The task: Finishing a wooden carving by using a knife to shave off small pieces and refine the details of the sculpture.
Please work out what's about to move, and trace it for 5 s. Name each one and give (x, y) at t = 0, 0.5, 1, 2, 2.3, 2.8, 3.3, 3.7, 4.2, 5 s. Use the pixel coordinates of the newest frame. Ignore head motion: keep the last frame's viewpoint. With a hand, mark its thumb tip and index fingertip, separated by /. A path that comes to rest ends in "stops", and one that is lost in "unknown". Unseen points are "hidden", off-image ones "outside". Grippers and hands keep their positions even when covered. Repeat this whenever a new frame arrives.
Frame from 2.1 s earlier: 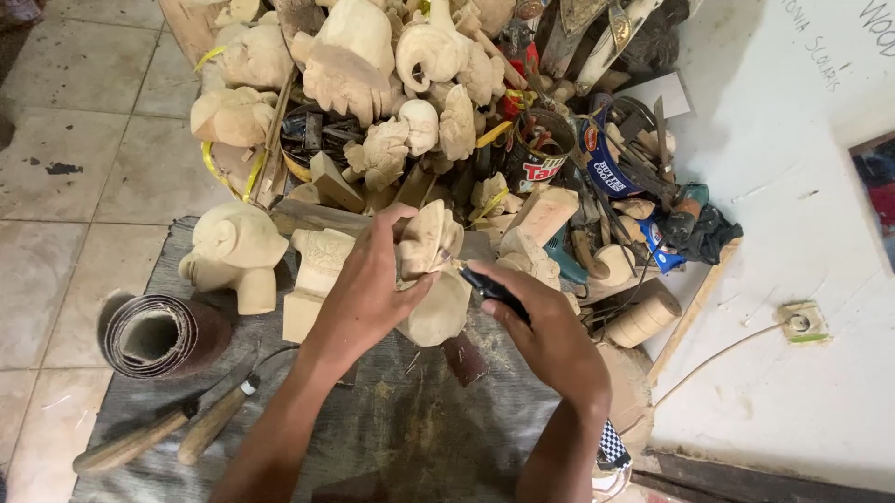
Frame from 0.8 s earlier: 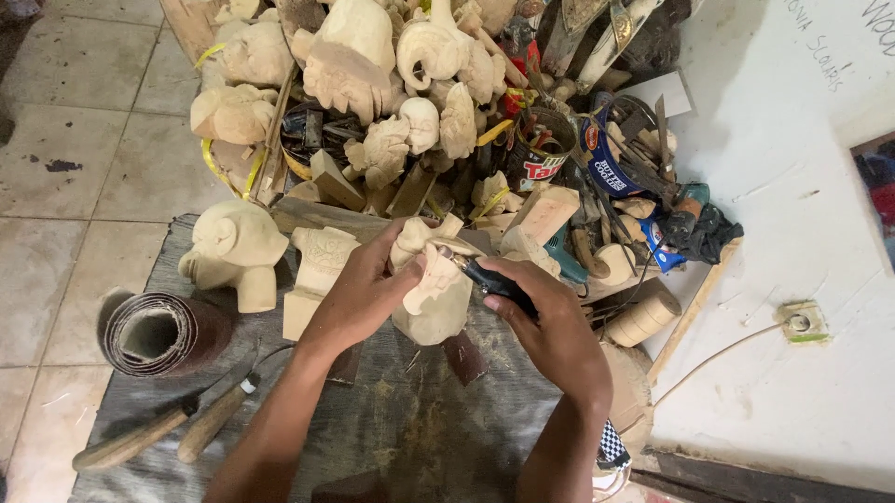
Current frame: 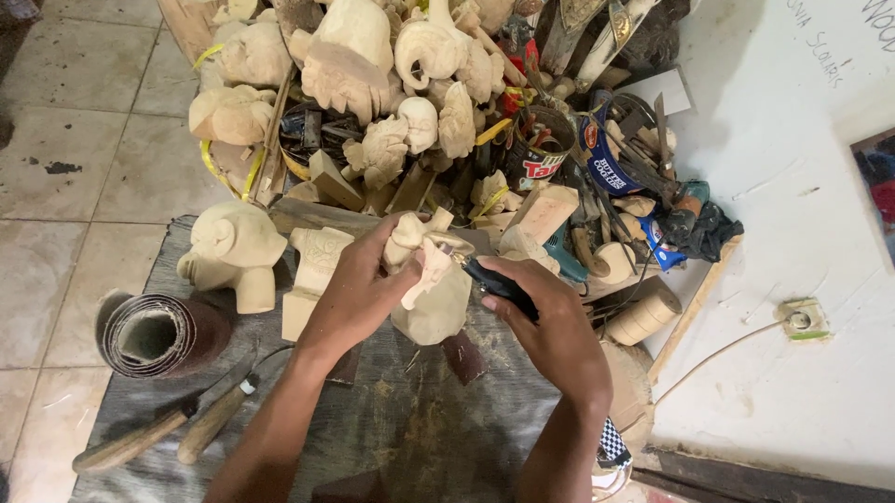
small carved wooden head figurine: (425, 251) (426, 242) (430, 249) (422, 253) (423, 253) (422, 253) (427, 260) (430, 269) (422, 268) (422, 243)
black rotary carving tool: (498, 284) (501, 277) (494, 285) (493, 289) (494, 291) (494, 291) (497, 289) (507, 299) (487, 294) (481, 291)
left hand: (407, 261)/(408, 220) (431, 268)/(413, 213) (438, 274)/(423, 220) (418, 281)/(428, 235) (416, 284)/(429, 238) (417, 284)/(432, 237) (419, 286)/(433, 241) (426, 309)/(442, 253) (424, 306)/(435, 255) (428, 285)/(417, 223)
right hand: (488, 296)/(481, 256) (490, 287)/(485, 250) (482, 300)/(476, 257) (485, 303)/(474, 270) (487, 303)/(477, 267) (485, 304)/(474, 269) (490, 303)/(478, 264) (502, 305)/(485, 274) (491, 305)/(470, 274) (479, 306)/(466, 273)

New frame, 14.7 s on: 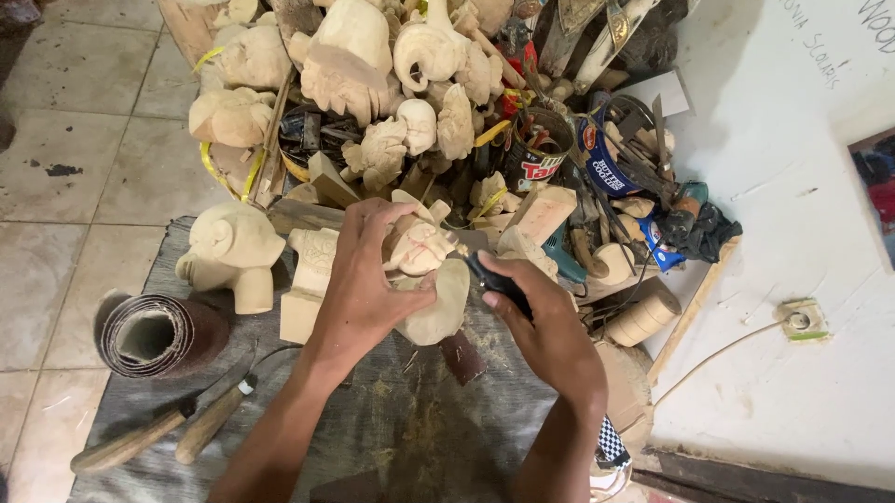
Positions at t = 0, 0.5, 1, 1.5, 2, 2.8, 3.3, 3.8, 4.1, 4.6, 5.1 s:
small carved wooden head figurine: (418, 242) (420, 245) (418, 242) (420, 245) (432, 250) (422, 241) (421, 236) (434, 255) (419, 237) (433, 252) (435, 259)
left hand: (428, 293)/(405, 210) (432, 289)/(411, 211) (429, 287)/(409, 213) (433, 293)/(412, 215) (444, 291)/(423, 216) (442, 277)/(413, 213) (440, 280)/(411, 196) (445, 298)/(442, 214) (426, 282)/(413, 198) (440, 293)/(436, 210) (436, 301)/(447, 221)
right hand: (491, 295)/(483, 258) (482, 296)/(472, 264) (482, 307)/(473, 275) (481, 302)/(470, 271) (498, 288)/(491, 248) (485, 291)/(480, 259) (485, 295)/(477, 256) (492, 284)/(483, 248) stops

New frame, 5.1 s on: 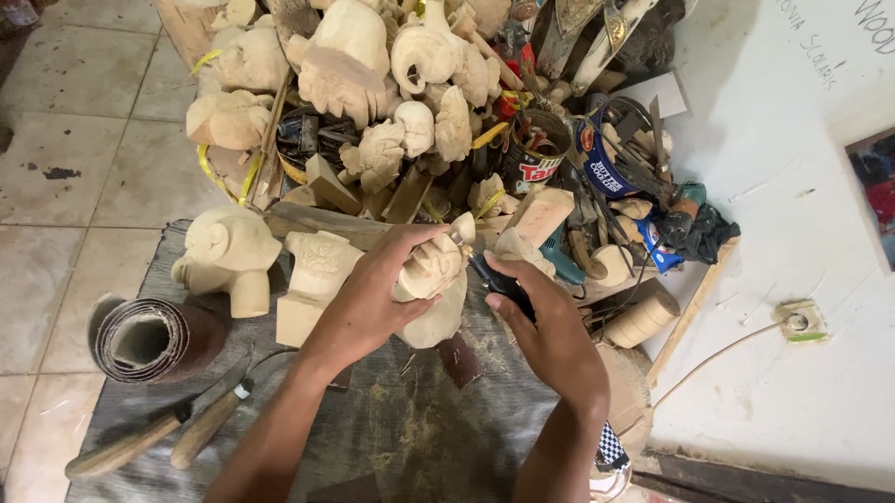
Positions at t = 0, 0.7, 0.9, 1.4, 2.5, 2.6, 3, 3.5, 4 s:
small carved wooden head figurine: (432, 261) (434, 253) (436, 250) (441, 252) (438, 249) (433, 248) (428, 246) stops
left hand: (433, 304)/(443, 223) (418, 297)/(433, 235) (418, 296)/(436, 238) (418, 297)/(445, 243) (414, 298)/(438, 243) (411, 292)/(427, 239) (426, 290)/(428, 221) (418, 285)/(426, 218) (417, 284)/(429, 229)
right hand: (490, 292)/(485, 254) (488, 286)/(482, 248) (494, 286)/(490, 248) (501, 284)/(498, 246) (494, 291)/(487, 252) (492, 293)/(483, 256) (489, 297)/(482, 258) (483, 305)/(471, 267) (485, 310)/(474, 273)

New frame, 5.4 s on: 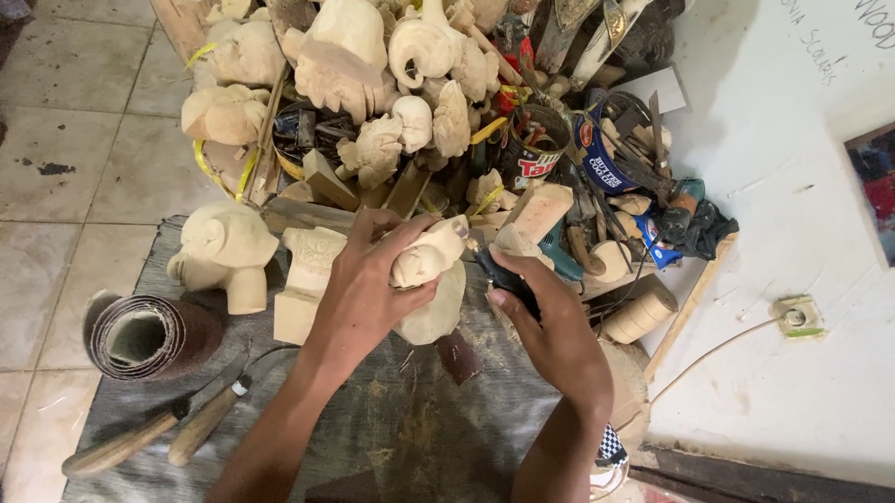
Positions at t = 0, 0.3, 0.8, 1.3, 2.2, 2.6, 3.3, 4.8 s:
black rotary carving tool: (505, 278) (497, 288) (494, 291) (495, 289) (498, 298) (494, 291) (514, 273) (508, 277)
left hand: (431, 284)/(427, 221) (430, 286)/(431, 223) (439, 287)/(443, 227) (436, 291)/(445, 236) (432, 280)/(425, 219) (443, 289)/(438, 229) (434, 282)/(435, 219) (427, 280)/(431, 219)
right hand: (492, 290)/(489, 247) (487, 304)/(476, 264) (486, 304)/(475, 265) (484, 305)/(476, 264) (490, 310)/(476, 272) (484, 305)/(475, 265) (503, 281)/(499, 242) (494, 282)/(489, 243)

